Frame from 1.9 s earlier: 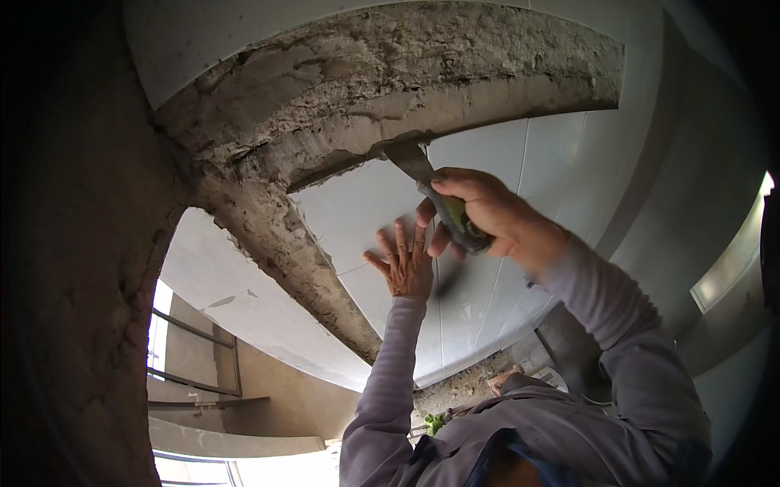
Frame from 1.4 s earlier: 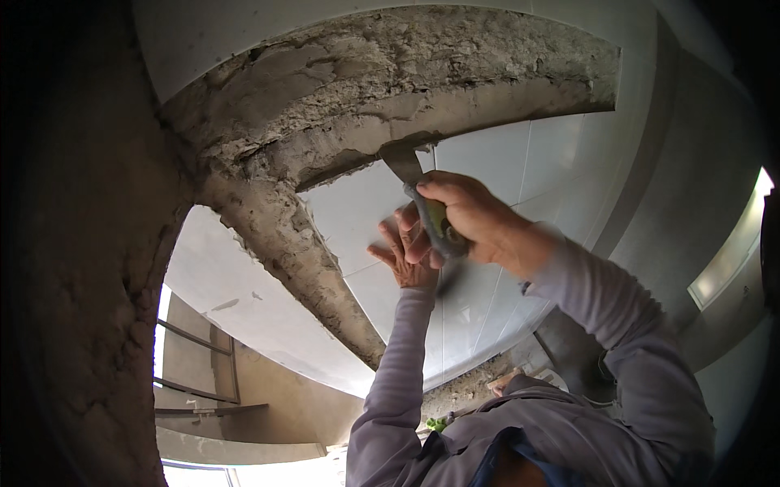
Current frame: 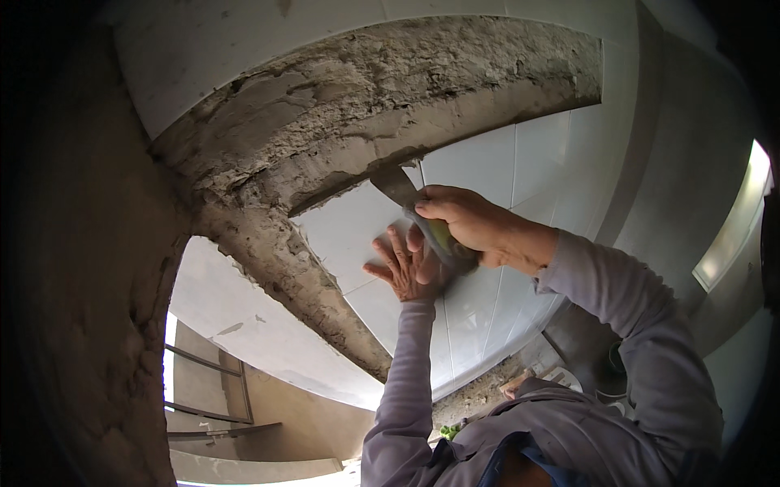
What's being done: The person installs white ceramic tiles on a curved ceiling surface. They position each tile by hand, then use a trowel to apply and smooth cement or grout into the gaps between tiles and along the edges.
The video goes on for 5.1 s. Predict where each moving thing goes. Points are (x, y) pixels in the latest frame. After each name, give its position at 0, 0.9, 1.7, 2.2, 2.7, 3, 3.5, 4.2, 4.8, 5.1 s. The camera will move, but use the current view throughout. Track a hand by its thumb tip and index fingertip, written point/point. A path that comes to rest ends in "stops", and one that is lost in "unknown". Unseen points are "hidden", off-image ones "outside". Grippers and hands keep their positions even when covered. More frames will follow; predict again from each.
putty knife with grey-green handle: (418, 212) (474, 178) (406, 215) (365, 235) (358, 184) (324, 171) (364, 163) (492, 125) (483, 170) (503, 147)
left hand: (443, 250)/(416, 224) (451, 239)/(424, 212) (446, 240)/(422, 215) (448, 251)/(423, 223) (449, 239)/(430, 210) (449, 238)/(430, 209) (447, 240)/(426, 213) (439, 244)/(412, 218) (444, 240)/(419, 214) unknown
right hand: (427, 202)/(419, 215) (475, 168)/(469, 181) (404, 202)/(402, 211) (357, 223)/(356, 235) (383, 203)/(348, 177) (337, 186)/(323, 175) (383, 171)/(358, 167) (508, 131)/(484, 122) (494, 190)/(488, 164) (518, 163)/(502, 146)

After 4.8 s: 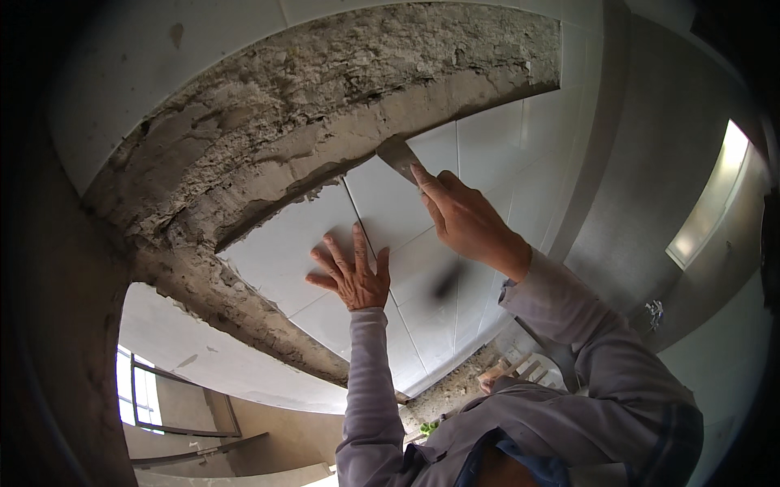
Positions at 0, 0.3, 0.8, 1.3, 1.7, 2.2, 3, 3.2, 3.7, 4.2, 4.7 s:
putty knife with grey-green handle: (417, 179) (437, 153) (425, 163) (440, 190) (454, 168) (423, 171) (424, 133) (417, 159) (324, 310) (298, 350) (251, 309)
right hand: (430, 200)/(423, 171) (454, 170)/(436, 151) (435, 180)/(422, 154) (444, 210)/(432, 178) (463, 183)/(452, 154) (443, 198)/(423, 166) (451, 161)/(437, 155) (446, 171)/(432, 161) (355, 328)/(325, 306) (329, 362)/(296, 338) (458, 369)/(445, 360)

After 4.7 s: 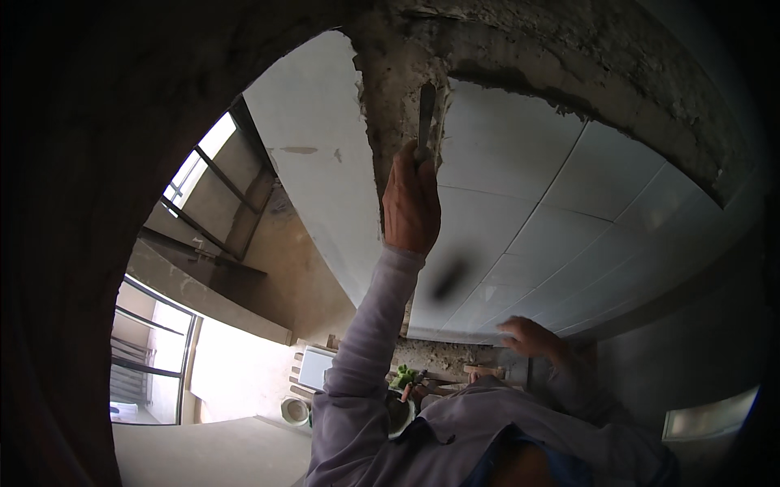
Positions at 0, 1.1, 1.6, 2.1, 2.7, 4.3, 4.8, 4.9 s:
putty knife with grey-green handle: (422, 146) (430, 189) (424, 225) (408, 228) (421, 141) (450, 177) (463, 136) (462, 140)
left hand: (428, 166)/(414, 148) (433, 205)/(421, 183) (426, 234)/(417, 216) (407, 236)/(400, 222) (415, 150)/(422, 164) (437, 193)/(439, 177) (486, 223)/(474, 183) (482, 224)/(470, 187)
right hand: (503, 343)/(498, 327) (528, 370)/(524, 366) (526, 368)/(521, 361) (521, 360)/(516, 354) (517, 364)/(514, 356) (460, 204)/(456, 199) (462, 151)/(463, 156) (463, 157)/(463, 161)

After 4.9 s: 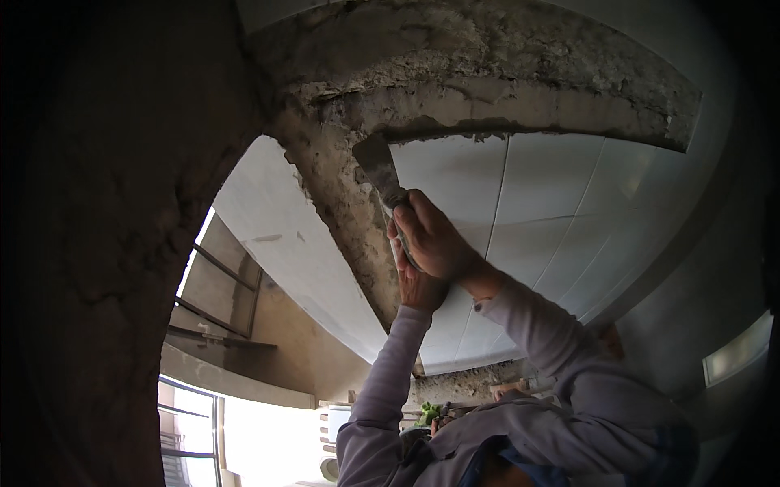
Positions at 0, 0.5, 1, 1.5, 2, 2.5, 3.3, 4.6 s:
putty knife with grey-green handle: (394, 200) (405, 188) (406, 192) (411, 186) (400, 182) (365, 219) (394, 208) (474, 133)
left hand: (448, 260)/(427, 230) (450, 256)/(434, 226) (457, 262)/(435, 224) (456, 262)/(436, 225) (428, 253)/(414, 223) (363, 227)/(346, 195) (389, 186)/(390, 185) (475, 217)/(437, 187)
right hand: (397, 216)/(400, 217) (412, 190)/(399, 170) (393, 179)/(389, 168) (400, 180)/(389, 166) (422, 213)/(401, 192) (433, 309)/(406, 252) (535, 311)/(517, 296) (488, 147)/(460, 125)

